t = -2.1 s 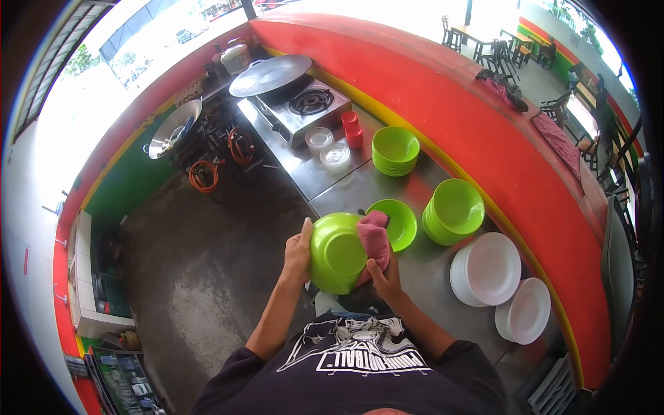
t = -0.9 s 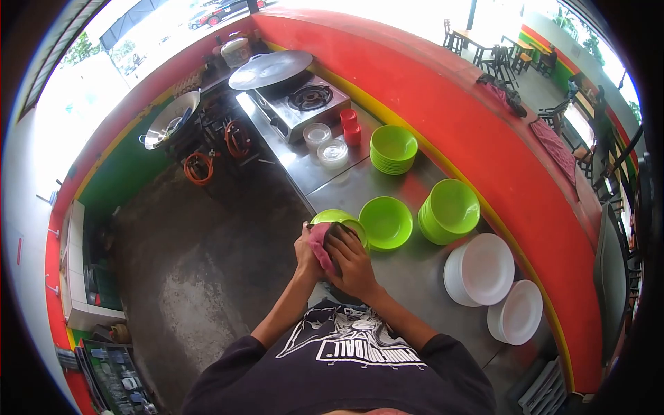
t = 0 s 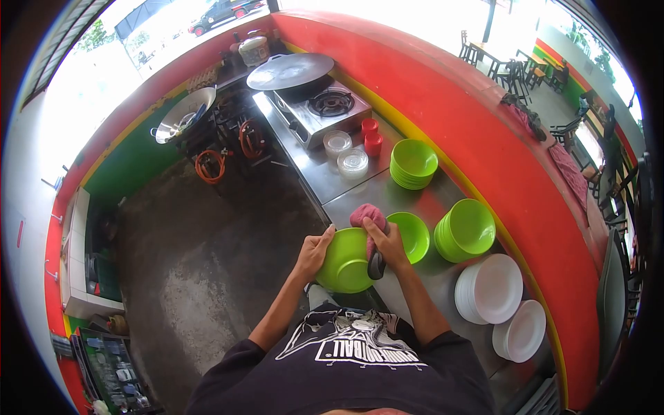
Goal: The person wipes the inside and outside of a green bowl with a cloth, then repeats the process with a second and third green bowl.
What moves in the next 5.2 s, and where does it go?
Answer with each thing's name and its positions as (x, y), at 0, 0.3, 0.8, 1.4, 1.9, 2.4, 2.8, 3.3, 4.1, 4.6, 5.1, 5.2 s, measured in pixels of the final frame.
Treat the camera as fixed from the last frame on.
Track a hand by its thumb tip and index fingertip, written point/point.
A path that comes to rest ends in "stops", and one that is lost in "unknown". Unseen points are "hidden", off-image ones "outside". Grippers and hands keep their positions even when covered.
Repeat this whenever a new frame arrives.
pink and black cloth: (370, 228) (395, 223) (426, 240) (426, 269) (431, 262) (432, 259) (429, 258) (428, 240) (434, 260) (428, 261) (420, 215) (423, 201)
green plastic bowl: (345, 260) (358, 255) (380, 260) (389, 264) (400, 250) (405, 242) stops
green plastic bowl: (414, 158) (414, 158) (414, 158) (414, 158) (414, 158) (414, 158) (414, 158) (414, 158) (416, 156) (416, 143) (420, 188) (418, 204)
left hand: (329, 227)/(338, 247) (334, 244)/(353, 247) (359, 265)/(362, 249) (365, 262)/(364, 249) (378, 248)/(374, 230) (383, 237)/(381, 220) (387, 231)/(385, 216) (398, 167)/(385, 161) (399, 147)/(399, 139) (403, 133)/(405, 127) (412, 167)/(419, 168) (414, 180)/(423, 183)
right hand: (367, 221)/(364, 234) (394, 222)/(386, 229) (422, 247)/(418, 237) (418, 270)/(419, 267) (423, 263)/(425, 259) (424, 259)/(428, 255) (423, 254)/(435, 254) (426, 237)/(435, 239) (434, 256)/(439, 261) (428, 257)/(436, 265) (407, 218)/(436, 214) (407, 211)/(431, 198)

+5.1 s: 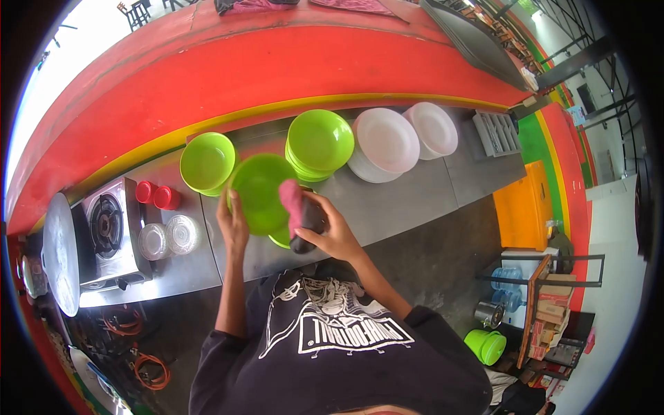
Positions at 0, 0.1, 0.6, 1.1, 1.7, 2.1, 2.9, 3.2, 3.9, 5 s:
pink and black cloth: (301, 214) (286, 203) (270, 230) (263, 249) (336, 270) (399, 275) (414, 320) (410, 307) (395, 313) (392, 327)
green plastic bowl: (262, 194) (285, 210) (267, 220) (258, 222) (338, 231) (413, 259) (429, 313) (426, 318) (415, 325) (394, 323)
left hand: (232, 191)/(233, 177) (254, 201)/(257, 185) (233, 216)/(232, 198) (220, 225)/(225, 208) (298, 241)/(295, 221) (386, 269)/(372, 248) (406, 329)/(388, 312) (402, 332)/(386, 316) (388, 338)/(373, 323) (360, 337)/(355, 321)
right hand: (299, 232)/(305, 193) (288, 227)/(288, 193) (275, 251)/(273, 226) (268, 272)/(262, 243) (344, 294)/(335, 266) (408, 289)/(405, 275) (419, 322)/(419, 315) (417, 308)/(416, 295) (406, 309)/(401, 306) (399, 325)/(389, 325)

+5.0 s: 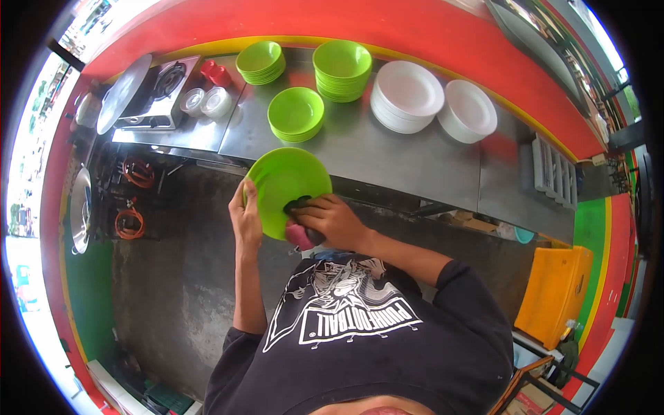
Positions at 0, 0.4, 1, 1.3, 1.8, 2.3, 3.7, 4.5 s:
pink and black cloth: (301, 227) (289, 226) (284, 214) (279, 197) (256, 181) (205, 130) (298, 149) (312, 182)
green plastic bowl: (288, 192) (285, 183) (261, 187) (280, 172) (267, 148) (206, 104) (295, 108) (300, 148)
left hand: (249, 180)/(262, 175) (260, 183)/(268, 160) (242, 179)/(249, 160) (267, 174)/(258, 160) (246, 138)/(251, 136) (190, 98)/(198, 97) (270, 96)/(276, 97) (285, 154)/(280, 145)
right hand: (313, 237)/(295, 214) (298, 238)/(285, 215) (292, 223)/(279, 204) (271, 221)/(268, 200) (245, 177)/(247, 149) (201, 136)/(203, 120) (295, 144)/(282, 132) (322, 192)/(309, 176)

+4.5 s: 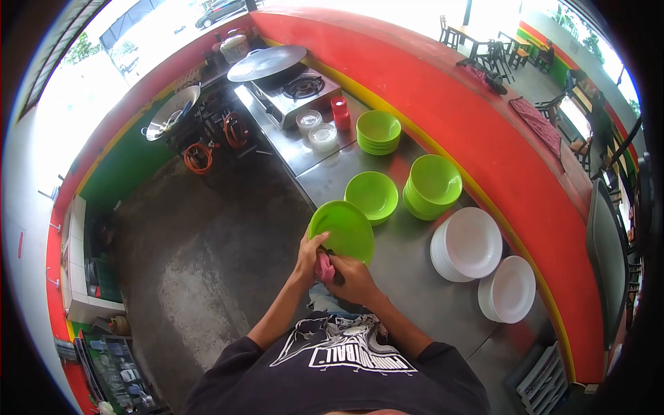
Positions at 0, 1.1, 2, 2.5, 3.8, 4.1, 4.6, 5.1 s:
pink and black cloth: (326, 268) (328, 263) (335, 263) (326, 260) (340, 246) (329, 258) (366, 266) (373, 240)
green plastic bowl: (340, 237) (344, 256) (336, 248) (340, 238) (333, 237) (328, 230) (341, 234) (344, 260)
left hand: (324, 233)/(329, 222) (325, 235)/(334, 243) (318, 227)/(328, 231) (327, 221)/(334, 224) (316, 220)/(327, 221) (301, 211)/(316, 211) (303, 217)/(321, 218) (335, 228)/(343, 245)
right hand: (327, 280)/(326, 263) (322, 255)/(324, 243) (331, 252)/(333, 241) (320, 253)/(323, 245) (342, 236)/(339, 227) (327, 269)/(323, 247) (359, 255)/(354, 243) (372, 237)/(375, 220)

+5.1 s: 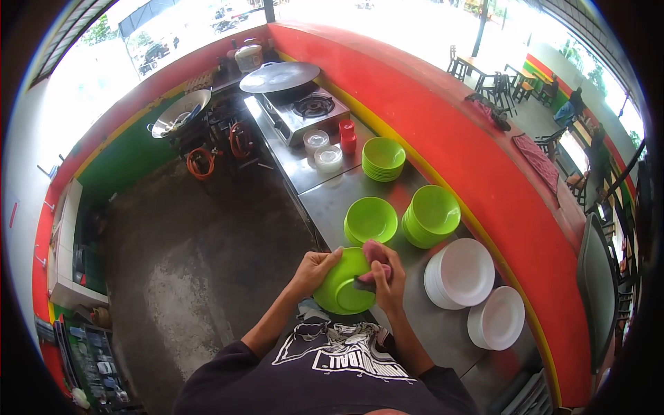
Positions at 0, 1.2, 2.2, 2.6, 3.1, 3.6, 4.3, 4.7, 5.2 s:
pink and black cloth: (375, 264) (357, 259) (373, 265) (373, 262) (345, 234) (349, 216) (404, 264) (398, 263) (394, 263)
green plastic bowl: (344, 281) (330, 283) (343, 281) (342, 281) (326, 229) (338, 244) (366, 280) (356, 273) (361, 252)
left hand: (338, 250)/(344, 266) (325, 249)/(333, 266) (322, 254)/(337, 268) (331, 249)/(340, 261) (303, 222)/(321, 223) (326, 224)/(329, 240) (340, 266)/(362, 271) (330, 269)/(335, 257) (335, 238)/(341, 235)
right hand: (374, 261)/(378, 245) (354, 259)/(352, 253) (375, 250)/(366, 251) (374, 250)/(366, 248) (329, 250)/(348, 229) (354, 205)/(347, 208) (423, 265)/(405, 272) (394, 276)/(393, 265) (387, 263)/(392, 254)

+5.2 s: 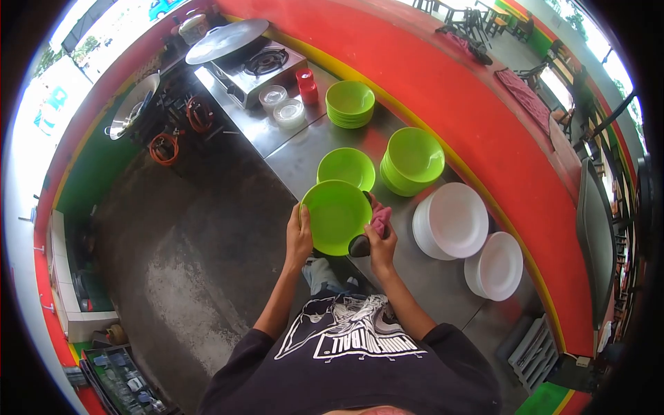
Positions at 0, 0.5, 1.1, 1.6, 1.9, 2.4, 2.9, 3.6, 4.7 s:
pink and black cloth: (376, 223) (376, 196) (377, 184) (372, 174) (365, 161) (362, 157) (349, 126) (327, 138) (319, 151)
green plastic bowl: (336, 217) (340, 180) (343, 165) stops
green plastic bowl: (350, 99) (350, 99) (350, 99) (350, 99) (350, 101) (340, 82) (328, 137) (332, 143) (314, 142)
left hand: (304, 206)/(311, 201) (315, 166)/(317, 160) (328, 154)/(331, 142) (336, 105)/(323, 105) (337, 105)/(328, 92) (327, 76)/(329, 68) (332, 116)/(339, 127) (315, 117)/(325, 132) (298, 119)/(307, 125)
right hand: (367, 224)/(372, 213) (367, 193)/(376, 186) (373, 179)/(384, 181) (363, 176)/(373, 178) (360, 160)/(371, 161) (361, 157)/(373, 155) (342, 140)/(349, 128) (321, 141)/(326, 135) (321, 159)/(322, 144)

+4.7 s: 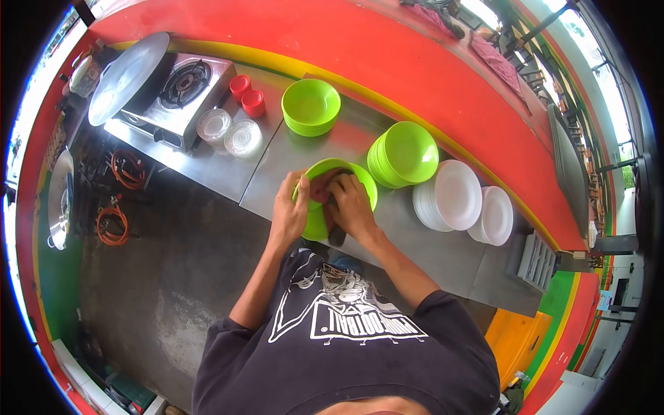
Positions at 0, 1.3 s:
pink and black cloth: (328, 195) (385, 259)
green plastic bowl: (333, 198) (401, 237)
left hand: (304, 177)/(308, 174) (379, 241)/(369, 217)
right hand: (333, 202)/(330, 187) (383, 281)/(383, 261)

